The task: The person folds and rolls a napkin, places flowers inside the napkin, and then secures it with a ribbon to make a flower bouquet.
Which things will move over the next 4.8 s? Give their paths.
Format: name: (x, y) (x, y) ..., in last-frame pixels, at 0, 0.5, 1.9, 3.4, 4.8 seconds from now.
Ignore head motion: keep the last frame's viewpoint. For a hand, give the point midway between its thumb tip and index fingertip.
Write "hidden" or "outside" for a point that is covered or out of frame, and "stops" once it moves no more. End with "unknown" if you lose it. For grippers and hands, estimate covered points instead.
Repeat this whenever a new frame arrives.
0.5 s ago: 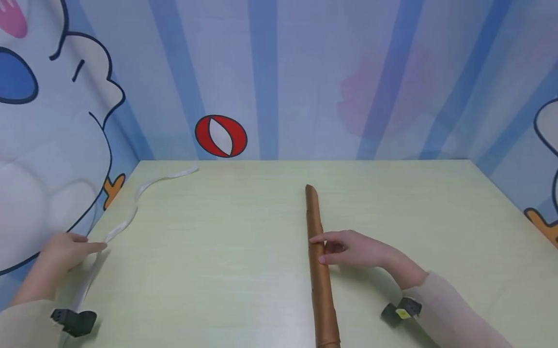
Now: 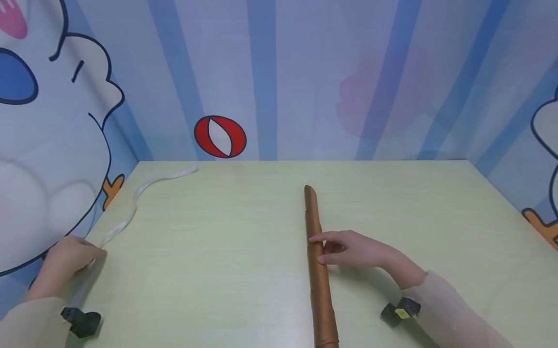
white satin ribbon: (115, 239) (124, 234) (290, 281) (307, 240) hidden
right hand: (311, 245) (313, 237) (285, 267) (340, 241) unknown

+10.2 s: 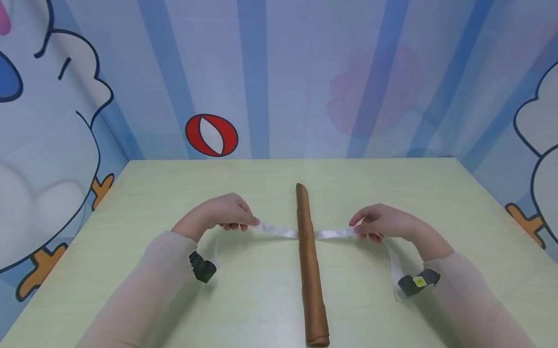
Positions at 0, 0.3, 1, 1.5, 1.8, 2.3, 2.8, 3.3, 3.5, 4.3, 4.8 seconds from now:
white satin ribbon: (296, 234) (294, 232) (300, 218) (307, 218) (306, 219) (308, 215) (308, 214) (309, 215) (310, 218) (315, 216) (313, 215)
left hand: (254, 223) (260, 214) (297, 201) (313, 200) (310, 201) (304, 205) (309, 210) (308, 211) (308, 210) (309, 205) (307, 205)
right hand: (347, 224) (345, 215) (324, 203) (309, 205) (309, 206) (311, 205) (310, 207) (311, 207) (314, 206) (312, 213) (307, 208)

